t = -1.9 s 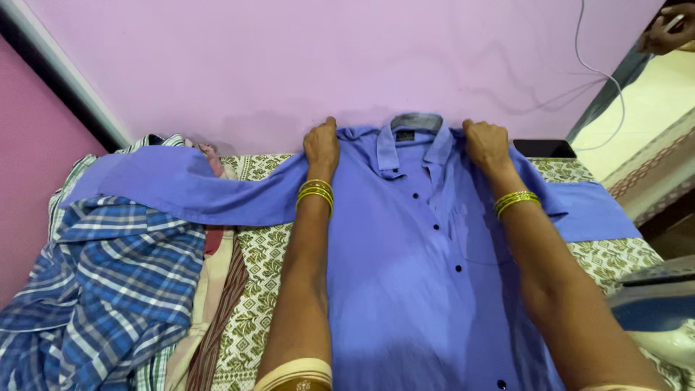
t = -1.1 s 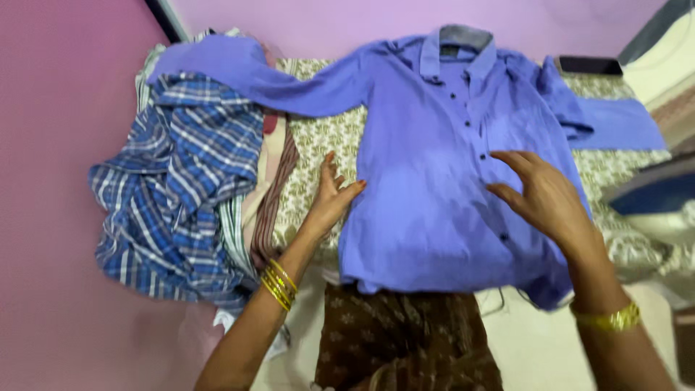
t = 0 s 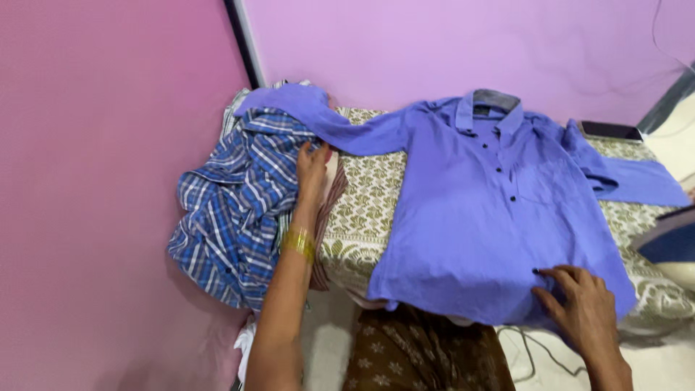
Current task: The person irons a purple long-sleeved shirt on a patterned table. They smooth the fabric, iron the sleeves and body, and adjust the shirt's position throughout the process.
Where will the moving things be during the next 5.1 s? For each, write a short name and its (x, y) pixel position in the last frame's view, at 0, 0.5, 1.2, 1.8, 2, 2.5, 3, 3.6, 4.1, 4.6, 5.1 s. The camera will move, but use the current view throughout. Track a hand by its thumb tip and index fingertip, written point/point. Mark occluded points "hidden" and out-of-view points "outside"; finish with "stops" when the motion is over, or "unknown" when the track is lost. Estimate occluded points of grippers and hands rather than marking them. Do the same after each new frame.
blue and white steam iron: (671, 248) (671, 248) (671, 248) (671, 248) (671, 248) (671, 248) outside (680, 213) (481, 239) (462, 205) (453, 163)
left hand: (325, 145)/(311, 142) (297, 113)/(301, 115) (263, 62)/(267, 57) (404, 114)/(399, 116) (434, 229)/(471, 228) (426, 254)/(442, 244) (420, 251)/(428, 241) (421, 248)/(421, 240) (425, 256)/(421, 245) stops
right hand: (535, 291)/(543, 271) (532, 292)/(541, 272) (531, 293)/(540, 274) (529, 291)/(539, 273) (534, 296)/(541, 275) (514, 315)/(511, 285) outside (687, 205)/outside (479, 217)/(498, 191) (454, 178)/(467, 161) (445, 132)/(461, 122)

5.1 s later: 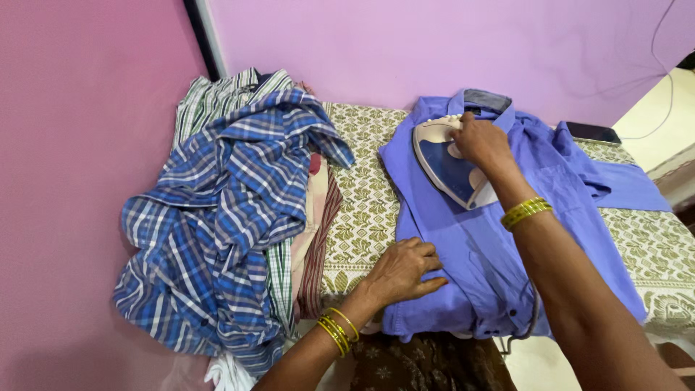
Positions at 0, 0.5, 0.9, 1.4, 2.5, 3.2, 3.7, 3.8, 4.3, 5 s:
blue and white steam iron: (454, 163) (472, 203) (491, 269) (459, 178) (452, 215) (472, 209) (485, 176) (479, 167) (481, 171) (502, 209)
left hand: (445, 283)/(436, 270) (399, 174)/(406, 156) (399, 173)/(407, 159) (394, 171)/(397, 149) (387, 146)/(379, 132) (415, 177)/(393, 151) (436, 155)/(428, 137) (438, 160)/(425, 143) (430, 164)/(424, 146) (426, 157)/(422, 141)
right hand: (451, 130)/(467, 119) (463, 170)/(480, 157) (485, 240)/(499, 220) (450, 146)/(467, 135) (441, 190)/(453, 174) (458, 181)/(470, 170) (476, 147)/(494, 140) (470, 141)/(486, 134) (471, 148)/(486, 136) (488, 181)/(502, 171)

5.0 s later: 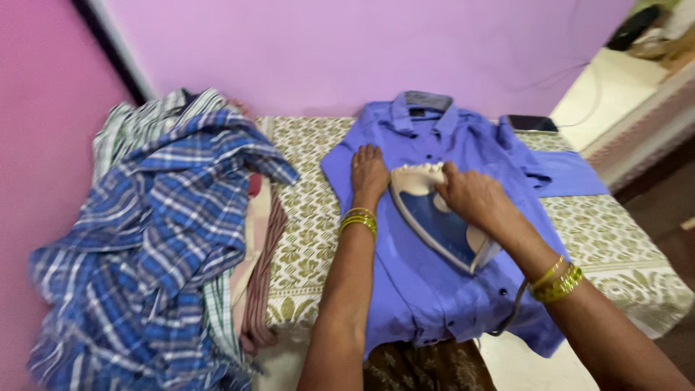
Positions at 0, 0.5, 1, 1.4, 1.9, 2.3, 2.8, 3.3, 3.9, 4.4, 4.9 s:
blue and white steam iron: (445, 214) (435, 219) (462, 313) (444, 287) (414, 211) (387, 175) (379, 172) (396, 187) (418, 230) (446, 213) (471, 218)
left hand: (380, 162)/(375, 146) (378, 159)/(382, 151) (380, 152)/(378, 140) (363, 185)/(359, 163) (365, 213)/(350, 183) (365, 214)/(353, 189) (364, 213)/(352, 186) (354, 211)/(338, 188) (348, 205)/(336, 186) (349, 207)/(338, 189) (394, 178)/(385, 160)
right hand: (437, 184)/(449, 172) (449, 195)/(444, 170) (473, 286)/(457, 248) (448, 243)/(442, 217) (419, 177)/(412, 153) (390, 143)/(386, 124) (380, 145)/(376, 126) (394, 161)/(393, 140) (403, 193)/(410, 171) (439, 175)/(446, 155) (455, 184)/(464, 163)

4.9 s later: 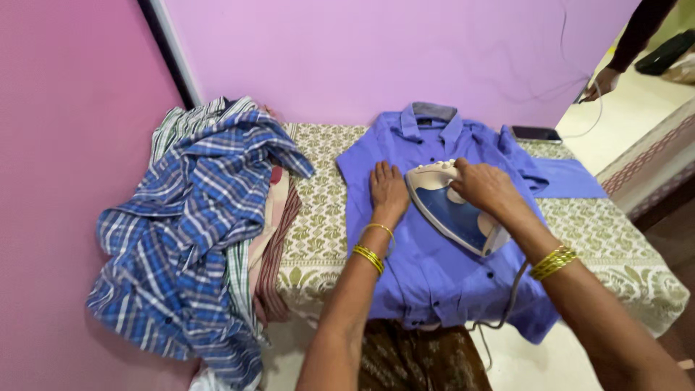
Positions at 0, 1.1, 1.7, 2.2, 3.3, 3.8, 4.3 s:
blue and white steam iron: (456, 206) (486, 192) (632, 196) (646, 213) (602, 229) stops
left hand: (399, 181)/(392, 165) (424, 319)/(455, 280) (423, 312)/(456, 281) (433, 295)/(456, 279) (249, 106)/(254, 95) (392, 121)/(390, 102) (393, 76)/(382, 47)
right hand: (451, 183)/(460, 166) (497, 175)/(510, 153) (645, 220)/(672, 208) (645, 242)/(675, 228) (611, 232)/(612, 214) (415, 105)/(401, 79) (439, 105)/(437, 80)

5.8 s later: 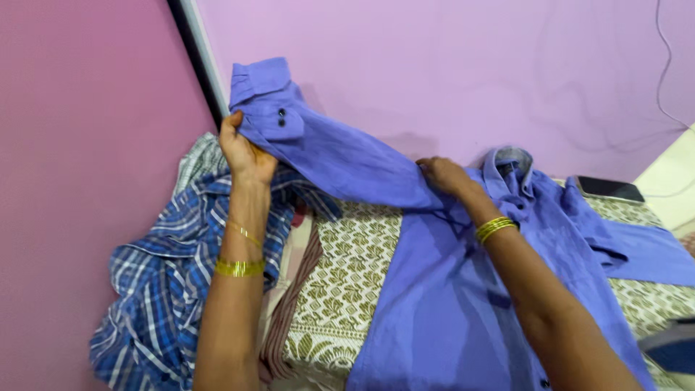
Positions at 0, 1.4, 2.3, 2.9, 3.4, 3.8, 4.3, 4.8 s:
purple long-sleeved shirt: (500, 282) (486, 301) (481, 292) (465, 292) (459, 282) (468, 285) (473, 281) (472, 272)
left hand: (236, 112)/(252, 95) (420, 244)/(409, 226) (415, 166)/(401, 161) (401, 155)/(401, 154) (396, 159)/(389, 150) (443, 253)/(436, 226) (439, 246)/(438, 228) (427, 235)/(425, 216)
right hand: (425, 173)/(418, 164) (494, 284)/(489, 274) (552, 223)/(548, 217) (504, 185)/(505, 182) (496, 172)/(494, 169) (471, 227)/(463, 217) (435, 187)/(436, 182) (432, 200)/(433, 176)

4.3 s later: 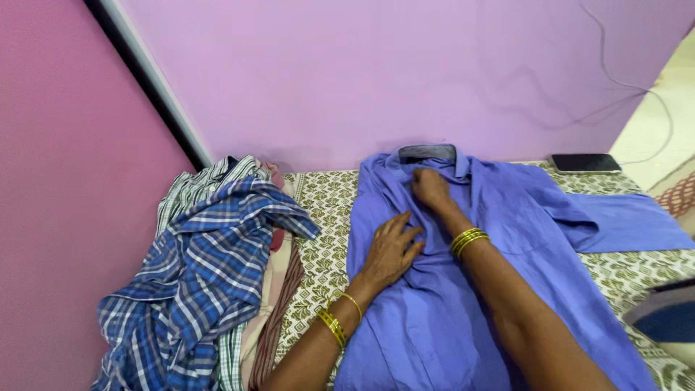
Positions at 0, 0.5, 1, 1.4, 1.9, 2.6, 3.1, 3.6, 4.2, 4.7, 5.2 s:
purple long-sleeved shirt: (467, 272) (463, 263) (481, 287) (467, 276) (476, 291) (468, 287) stops
blue and white steam iron: (668, 317) (668, 317) (668, 317) (668, 317) (668, 317) (668, 317) outside (525, 371) (414, 299) (399, 227) (407, 283)
left hand: (421, 244)/(418, 226) (410, 234)/(406, 215) (384, 309)/(358, 276) (372, 285)/(358, 263) (368, 292)/(356, 268) (403, 390)/(385, 343) outside/(447, 360) (399, 386)/(372, 346) (392, 388)/(371, 361) stops
right hand: (415, 182)/(416, 177) (410, 197)/(407, 173) (441, 309)/(435, 284) (434, 286)/(434, 276) (450, 346)/(441, 296) outside outside (559, 362)/(548, 299) (417, 272)/(412, 232) (397, 200)/(397, 173) (409, 255)/(400, 215)

